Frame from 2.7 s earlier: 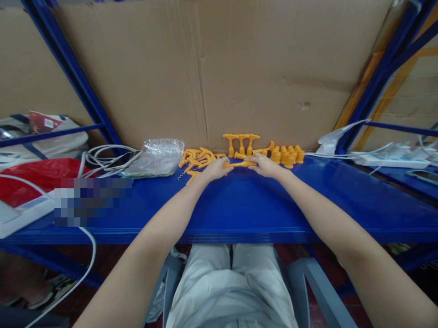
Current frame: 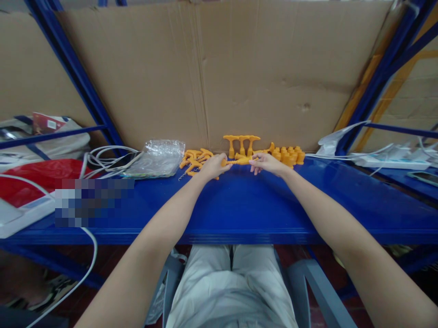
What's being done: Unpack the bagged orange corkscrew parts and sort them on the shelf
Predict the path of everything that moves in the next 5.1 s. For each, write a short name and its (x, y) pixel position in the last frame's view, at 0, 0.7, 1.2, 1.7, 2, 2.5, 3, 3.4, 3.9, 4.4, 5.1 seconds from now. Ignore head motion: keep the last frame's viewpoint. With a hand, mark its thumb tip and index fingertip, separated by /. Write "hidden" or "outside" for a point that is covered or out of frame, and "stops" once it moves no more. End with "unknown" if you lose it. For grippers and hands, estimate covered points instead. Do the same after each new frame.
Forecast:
right hand: (245, 162)/(249, 161) (244, 163)/(250, 162) (243, 158)/(251, 166) (243, 168)/(239, 163) (243, 166)/(241, 164) (242, 167)/(247, 170) (247, 165)/(242, 160) (249, 164)/(245, 162) (243, 169)/(248, 169) stops

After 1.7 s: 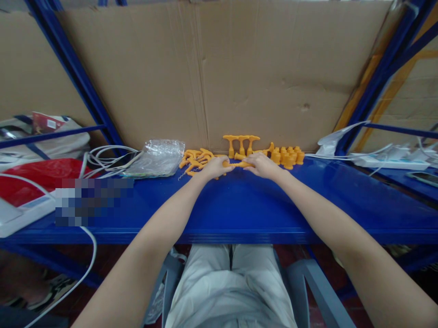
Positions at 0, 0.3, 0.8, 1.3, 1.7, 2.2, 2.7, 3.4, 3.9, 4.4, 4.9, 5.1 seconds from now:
right hand: (243, 167)/(239, 163) (242, 166)/(240, 163) (242, 167)/(247, 170) (246, 165)/(242, 160) (248, 164)/(245, 162) (243, 169)/(247, 169) (241, 167)/(244, 170) (244, 170)/(244, 169) (242, 171)/(245, 172) (243, 169)/(243, 164) stops

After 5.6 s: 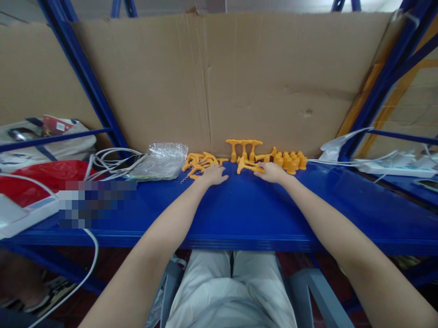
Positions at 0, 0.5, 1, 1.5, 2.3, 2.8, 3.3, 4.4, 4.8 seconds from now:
orange T-handle corkscrew: (242, 166) (238, 169) (231, 166) (235, 166) (227, 143) stops
orange corkscrew sleeve: (258, 169) (251, 171) (243, 168) (246, 167) (223, 156) stops
orange T-handle corkscrew: hidden hidden hidden hidden (226, 172) (228, 171) (224, 173) (232, 178) (235, 176)
left hand: (227, 175)/(225, 169) (230, 177)/(229, 174) (228, 174)/(226, 172) (227, 173)/(227, 172) (245, 184)/(242, 185) (240, 184)/(239, 185) (237, 186)/(234, 192) (225, 176)/(230, 175) (230, 178)/(230, 176)
right hand: (255, 173)/(257, 170) (250, 174)/(252, 173) (243, 169)/(244, 167) (248, 169)/(248, 167) (224, 156)/(225, 157) (223, 153)/(226, 153) (222, 152)/(227, 158) (281, 160)/(280, 159) (275, 162)/(275, 159)

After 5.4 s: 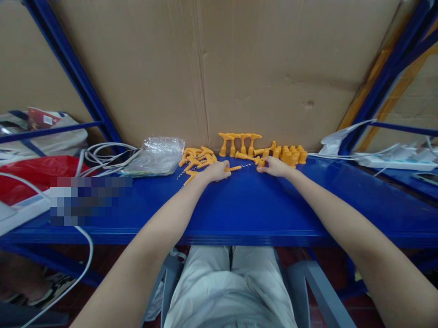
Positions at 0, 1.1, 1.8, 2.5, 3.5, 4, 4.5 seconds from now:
orange corkscrew sleeve: (261, 165) (249, 164) (250, 163) (249, 162) stops
left hand: (228, 173)/(228, 170) (228, 169)/(230, 163) (229, 167)/(231, 160) (231, 166)/(231, 159) (231, 165)/(228, 159) (232, 165)/(229, 160) (230, 165)/(229, 157)
right hand: (259, 169)/(260, 167) (249, 167)/(243, 158) (251, 154)/(256, 166) (251, 153)/(256, 167) (250, 153)/(252, 167) (248, 160)/(248, 164) (250, 157)/(251, 159)

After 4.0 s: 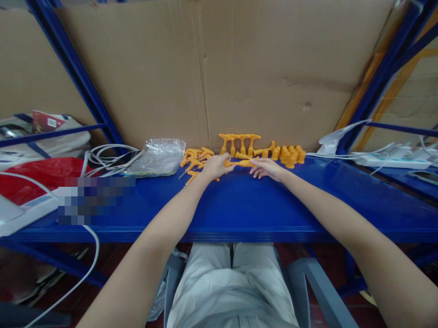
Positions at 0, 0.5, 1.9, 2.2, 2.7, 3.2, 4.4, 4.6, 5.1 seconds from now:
orange T-handle corkscrew: (229, 163) (229, 162) (219, 158) (222, 157) hidden hidden (219, 157) stops
orange corkscrew sleeve: (246, 163) (247, 160) (224, 165) (228, 164) (224, 165) (222, 165) stops
orange T-handle corkscrew: hidden hidden hidden hidden hidden hidden (208, 154) (209, 155) (202, 142)
assembled orange corkscrew: (245, 157) (245, 157) (245, 157) (245, 157) (245, 157) (236, 164) (233, 163) stops
left hand: (232, 165)/(229, 161) (231, 165)/(230, 157) (215, 166)/(219, 162) (217, 165)/(220, 159) (222, 163)/(226, 164) (218, 163)/(221, 161) (208, 164)/(210, 159) (205, 161)/(208, 156) (203, 145)/(194, 135)
right hand: (248, 160)/(248, 164) (250, 157)/(251, 159) (227, 163)/(229, 158) (230, 163)/(233, 158) (244, 155)/(247, 157) (231, 161)/(229, 163) (226, 167)/(226, 159) (227, 169)/(226, 158) (226, 162)/(228, 154)

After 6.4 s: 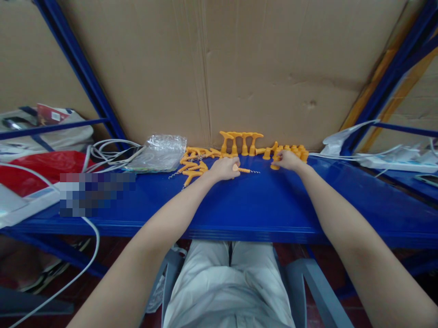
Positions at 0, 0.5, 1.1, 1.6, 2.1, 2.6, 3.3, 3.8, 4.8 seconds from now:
orange T-handle corkscrew: (239, 169) (234, 162) (232, 164) (233, 164) (231, 163) stops
orange corkscrew sleeve: (276, 161) (260, 163) (260, 161) (254, 163) (250, 161) stops
left hand: (236, 172)/(238, 166) (232, 166)/(229, 159) (230, 167)/(228, 161) (232, 169)/(231, 163) (230, 167)/(232, 163) (228, 165)/(230, 159) stops
right hand: (273, 162)/(274, 158) (262, 166)/(258, 162) (260, 164)/(256, 158) (254, 166)/(248, 161) (252, 165)/(242, 157) (251, 162)/(252, 162) (252, 159)/(255, 159) (251, 155)/(250, 161) (249, 164)/(249, 158)

